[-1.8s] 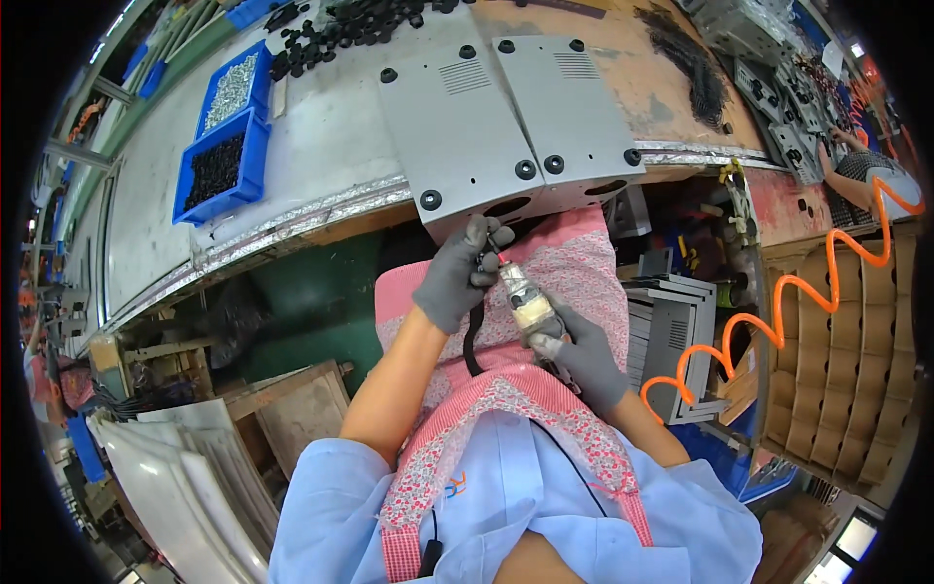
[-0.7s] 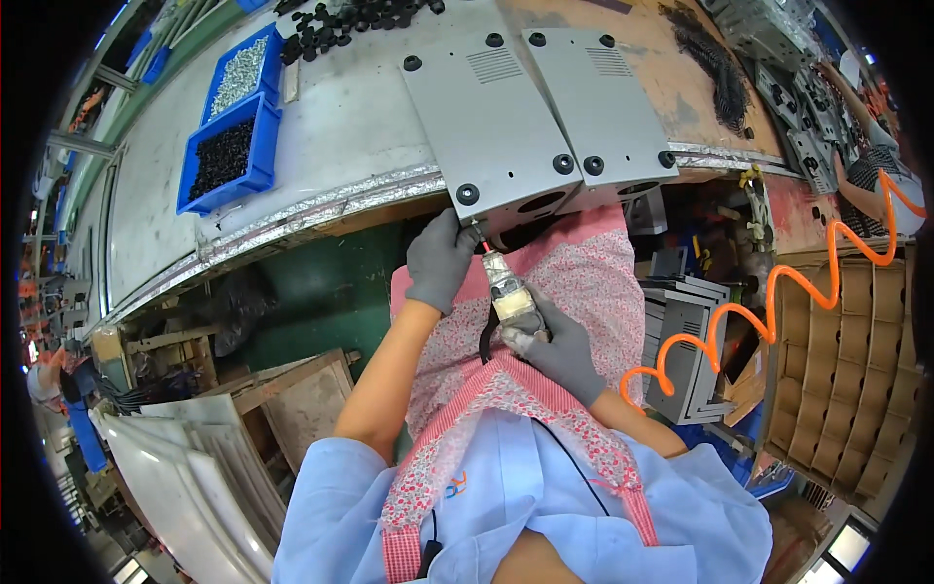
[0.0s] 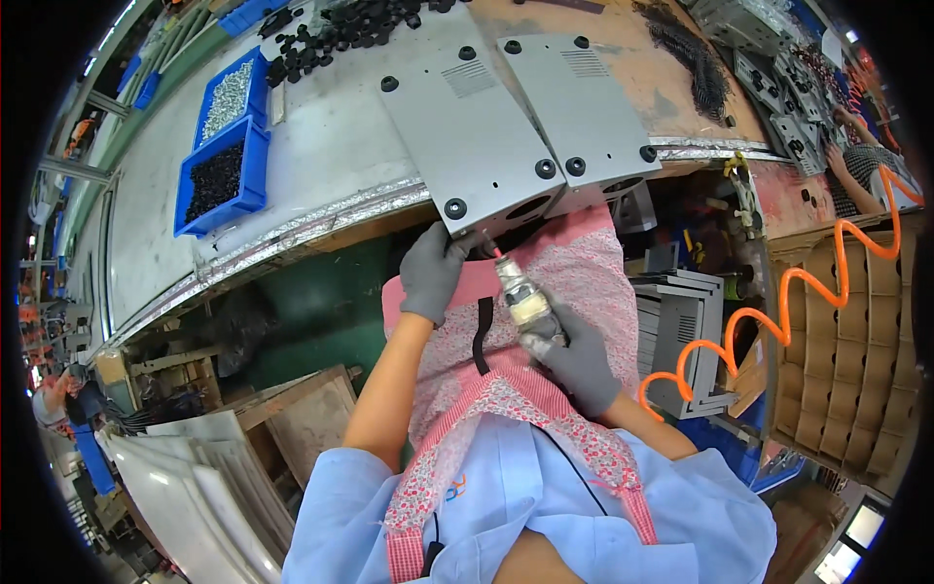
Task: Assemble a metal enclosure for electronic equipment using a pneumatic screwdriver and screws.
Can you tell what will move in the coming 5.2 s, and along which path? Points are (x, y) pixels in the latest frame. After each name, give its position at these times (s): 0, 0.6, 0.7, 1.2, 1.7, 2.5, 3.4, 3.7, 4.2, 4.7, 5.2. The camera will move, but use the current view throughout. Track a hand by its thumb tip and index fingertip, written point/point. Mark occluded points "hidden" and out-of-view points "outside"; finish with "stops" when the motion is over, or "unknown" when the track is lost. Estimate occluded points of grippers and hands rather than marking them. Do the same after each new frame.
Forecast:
pneumatic screwdriver: (525, 304) (543, 278) (542, 276) (581, 271) (624, 251) (730, 225) (748, 144) stops
gray L-shaped metal enclosure panel: (470, 146) (469, 144) (470, 144) (471, 139) (474, 138) (481, 133) (477, 134) (477, 134) (477, 134) (466, 123) (337, 100)
gray L-shaped metal enclosure panel: (581, 117) (581, 117) (581, 117) (581, 117) (581, 117) (581, 117) (590, 109) (581, 107) (579, 113) (583, 117) (625, 80)
left hand: (472, 237)/(454, 233) (463, 214)/(452, 234) (464, 213)/(456, 228) (456, 212)/(449, 215) (450, 209)/(449, 217) (411, 201)/(428, 222) (239, 176)/(267, 158) (193, 154)/(208, 123) (475, 236)/(502, 231) (484, 208)/(506, 194) (445, 148)/(431, 164)
right hand: (530, 341)/(544, 291) (540, 320)/(561, 270) (540, 318)/(557, 275) (571, 309)/(594, 263) (611, 284)/(636, 247) (714, 250)/(737, 225) (664, 152)/(650, 123) (658, 158)/(647, 130) (637, 176)/(629, 178) (618, 176)/(612, 172) (608, 138)/(615, 129)

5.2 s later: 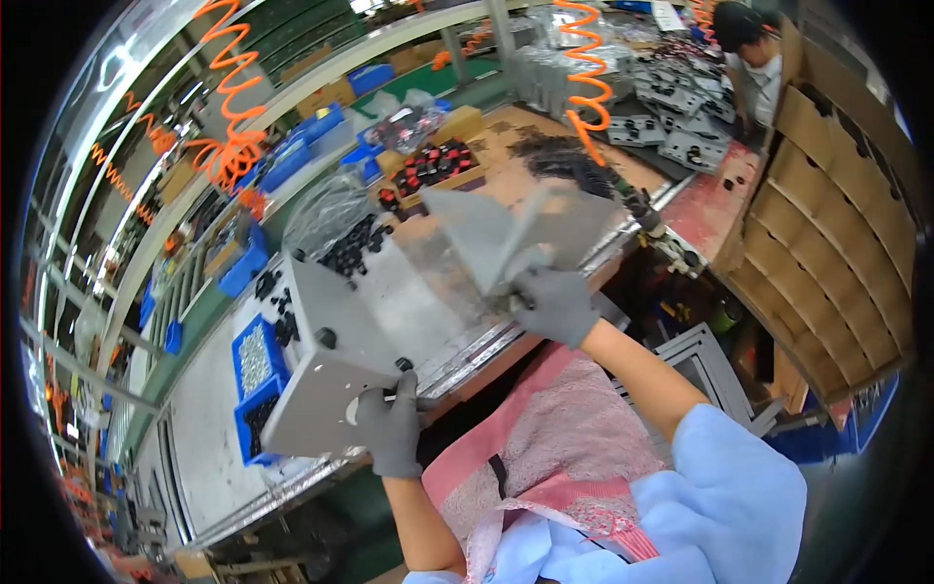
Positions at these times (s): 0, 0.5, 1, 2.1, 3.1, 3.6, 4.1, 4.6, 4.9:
gray L-shaped metal enclosure panel: (330, 365) (413, 310) (422, 307) (423, 310) stops
gray L-shaped metal enclosure panel: (518, 241) (496, 254) stops
black cooling fan with red wire: hidden hidden hidden (846, 120) (668, 416) (529, 401) (510, 360) (508, 260) (500, 225)
black cooling fan with red wire: hidden hidden hidden hidden (624, 414) (527, 428) (515, 387) (493, 364) (497, 383)
left hand: (408, 375)/(408, 385) (446, 360)/(433, 362) (444, 368)/(432, 363) (449, 370)/(435, 356) (508, 408)/(553, 351) (469, 395)/(534, 355) (473, 367)/(515, 339) (453, 351)/(490, 333) (461, 368)/(497, 356)
right hand: (520, 303)/(523, 291) (576, 303)/(567, 285) (850, 125)/(853, 124) (851, 145)/(854, 139) (658, 371)/(634, 346) (550, 412)/(522, 365) (560, 383)/(523, 370) (565, 262)/(529, 250) (538, 206)/(509, 204)

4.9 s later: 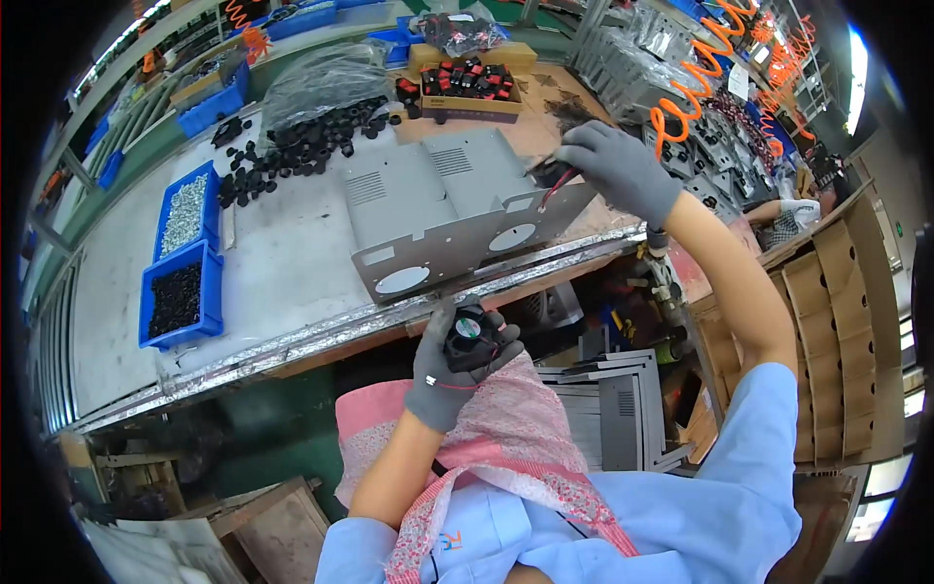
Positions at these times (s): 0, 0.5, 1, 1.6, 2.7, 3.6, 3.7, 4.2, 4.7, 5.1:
black cooling fan with red wire: (555, 172) (519, 229) (510, 224) stops
black cooling fan with red wire: (470, 336) (438, 330) (436, 317) (429, 205) (400, 281) (398, 284) (401, 282) (405, 265) stops
black wire fan grille: hidden hidden hidden hidden hidden (548, 263) (532, 257) (531, 228) stops
black wire fan grille: hidden hidden hidden hidden hidden (547, 259) (533, 254) (530, 230) (512, 239) (429, 280)
left hand: (436, 304)/(478, 305) (404, 304)/(444, 301) (392, 289)/(445, 266) (389, 273)/(400, 259) (403, 305)/(379, 257) (409, 302)/(381, 261) (413, 301)/(383, 261) (414, 278)/(387, 245) (416, 277)/(388, 241) (400, 285)/(375, 236)
right hand: (588, 174)/(563, 156) (547, 204)/(523, 199) (486, 339)/(455, 323) (446, 227)/(427, 213) (603, 210)/(640, 204) (541, 269)/(575, 231) (529, 271)/(554, 229) (536, 244)/(543, 204) (556, 235)/(547, 223) (462, 270)/(450, 259)

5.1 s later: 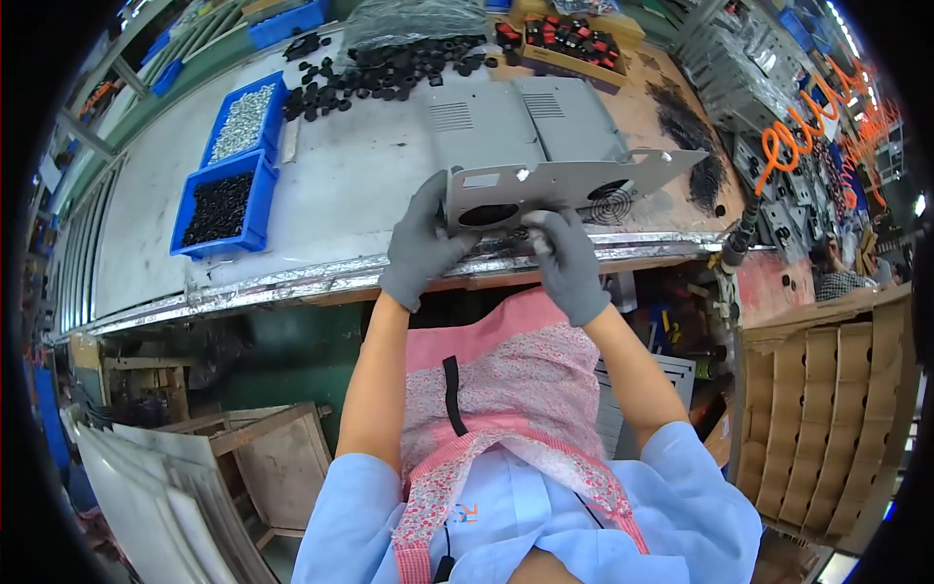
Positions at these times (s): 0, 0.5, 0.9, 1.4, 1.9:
black wire fan grille: (511, 237) (487, 218) (478, 224) (481, 234) (481, 234)
left hand: (471, 234)/(454, 177) (452, 215)/(435, 181) (431, 240)/(422, 219) (241, 221)/(229, 202) (257, 209)/(257, 178)
right hand: (542, 233)/(532, 219) (516, 212)/(524, 191) (511, 218)/(524, 202) (686, 221)/(687, 199) (727, 231)/(732, 219)

